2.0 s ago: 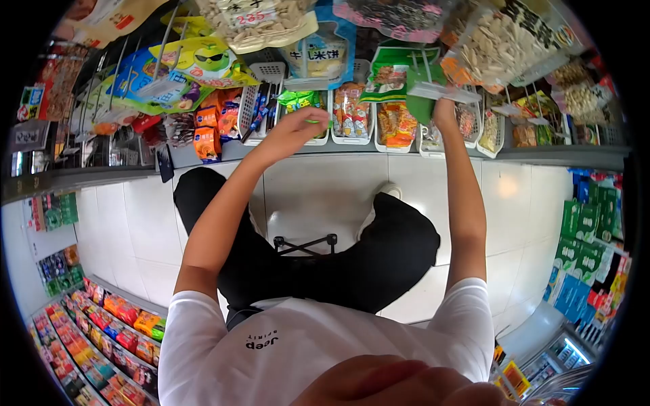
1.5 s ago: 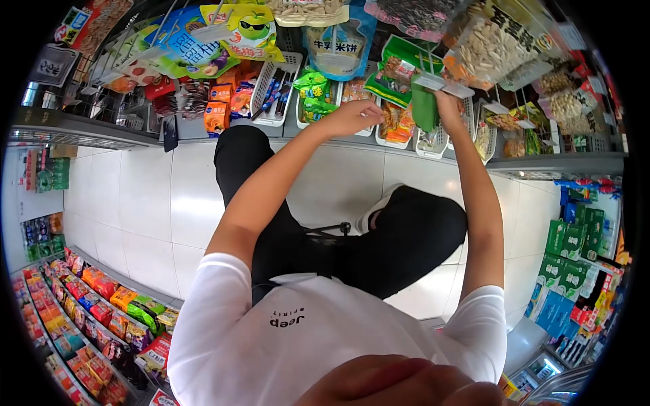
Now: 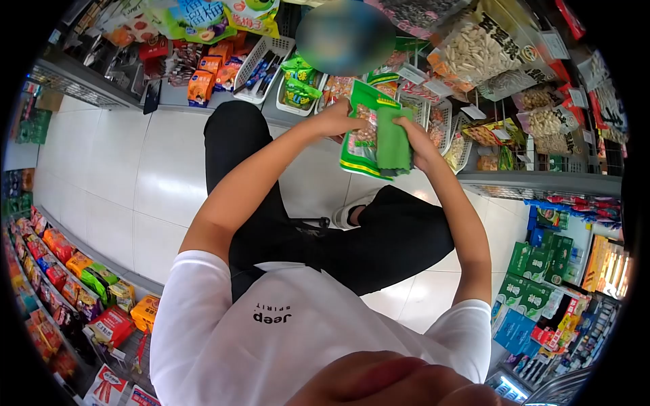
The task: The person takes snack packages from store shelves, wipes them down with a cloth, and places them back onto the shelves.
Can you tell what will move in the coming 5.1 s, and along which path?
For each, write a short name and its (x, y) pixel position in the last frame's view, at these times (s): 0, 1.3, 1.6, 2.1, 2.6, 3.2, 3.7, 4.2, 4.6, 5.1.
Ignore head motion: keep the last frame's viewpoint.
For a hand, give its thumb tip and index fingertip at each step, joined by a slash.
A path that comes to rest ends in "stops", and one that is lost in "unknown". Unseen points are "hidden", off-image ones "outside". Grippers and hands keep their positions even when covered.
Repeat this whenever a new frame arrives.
green peanut snack packet: (368, 132) (355, 138) (356, 136) (356, 139) (368, 147) (369, 135) (365, 129) (356, 123) (350, 109) (354, 133)
green cleaning cloth: (393, 140) (361, 113) (360, 115) (368, 107) (393, 97) (418, 89) (401, 88) (387, 102) (345, 138) (365, 99)
left hand: (367, 123)/(358, 116) (341, 117)/(354, 113) (341, 116)/(356, 112) (351, 129)/(366, 117) (363, 138)/(378, 123) (355, 112)/(369, 111) (342, 103)/(361, 99) (336, 95)/(355, 92) (323, 89)/(350, 87) (340, 88)/(359, 90)
right hand: (396, 119)/(389, 124) (362, 129)/(364, 101) (367, 127)/(366, 101) (374, 120)/(373, 97) (395, 105)/(397, 84) (415, 94)/(424, 77) (401, 100)/(401, 77) (389, 113)/(386, 89) (354, 154)/(341, 128) (366, 111)/(368, 87)

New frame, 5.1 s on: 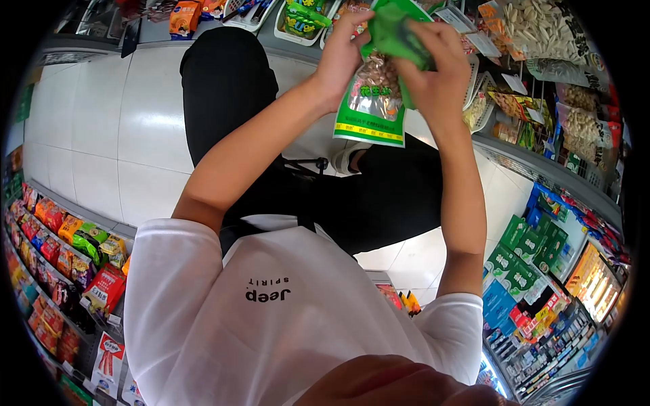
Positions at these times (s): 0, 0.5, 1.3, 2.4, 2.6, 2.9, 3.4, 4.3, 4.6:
green peanut snack packet: (374, 77) (362, 42) (358, 32) (389, 73) (392, 80) (383, 61) (394, 39) (378, 49) (381, 49)
green cleaning cloth: (398, 36) (347, 114) (390, 68) (432, 46) (436, 45) (427, 62) (433, 69) (447, 66) (488, 45)
left hand: (363, 16)/(388, 23) outside outside (387, 40)/(404, 52) (398, 51)/(414, 67) (379, 29)/(400, 42) (399, 35)/outside outside/(392, 11) (350, 5)/(391, 20)
right hand: (396, 51)/(406, 21) (351, 126)/(344, 95) (388, 82)/(394, 51) (424, 50)/(443, 31) (429, 49)/(448, 30) (422, 47)/(426, 33) (446, 46)/(422, 31) (452, 41)/(443, 32) (489, 44)/(504, 34)

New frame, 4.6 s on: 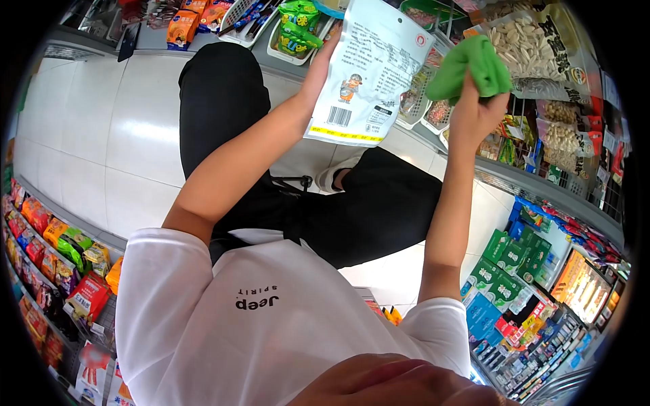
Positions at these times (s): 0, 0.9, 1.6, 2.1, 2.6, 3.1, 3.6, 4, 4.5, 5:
green peanut snack packet: (370, 73) (362, 100) (361, 79) (356, 73) (346, 55) (353, 61) (360, 76) (351, 66) (368, 85) (372, 90)
green cleaning cloth: (469, 69) (391, 61) (414, 63) (412, 63) (349, 105) (349, 89) (356, 90) (348, 99) (406, 95) (411, 100)
left hand: (344, 31)/(380, 45) (361, 53)/(388, 73) (342, 38)/(378, 53) (320, 29)/(379, 41) (305, 24)/(364, 20) (324, 33)/(368, 39) (337, 49)/(379, 61) (324, 38)/(368, 45) (382, 52)/(371, 35) (371, 70)/(354, 46)
right hand: (470, 68)/(485, 58) (386, 78)/(397, 49) (411, 76)/(420, 51) (409, 74)/(418, 50) (352, 120)/(344, 87) (359, 100)/(350, 69) (368, 98)/(362, 68) (355, 111)/(352, 79) (408, 70)/(399, 60) (405, 79)/(403, 73)

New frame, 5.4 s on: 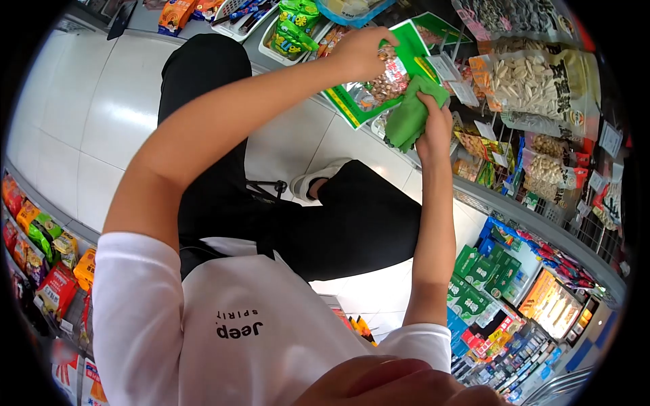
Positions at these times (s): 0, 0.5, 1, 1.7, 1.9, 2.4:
green peanut snack packet: (385, 77) (399, 72) (397, 73) (407, 64) (407, 63) (430, 45)
green cleaning cloth: (412, 113) (420, 113) (419, 115) (418, 101) (414, 111) (418, 115)
left hand: (377, 64)/(392, 47) (389, 63)/(405, 45) (387, 62)/(401, 44) (398, 48)/(416, 28) (397, 52)/(419, 31) (403, 59)/(413, 25)
right hand: (421, 92)/(420, 85) (431, 96)/(434, 88) (431, 99)/(432, 88) (431, 89)/(435, 81) (422, 97)/(420, 91) (425, 102)/(424, 99)

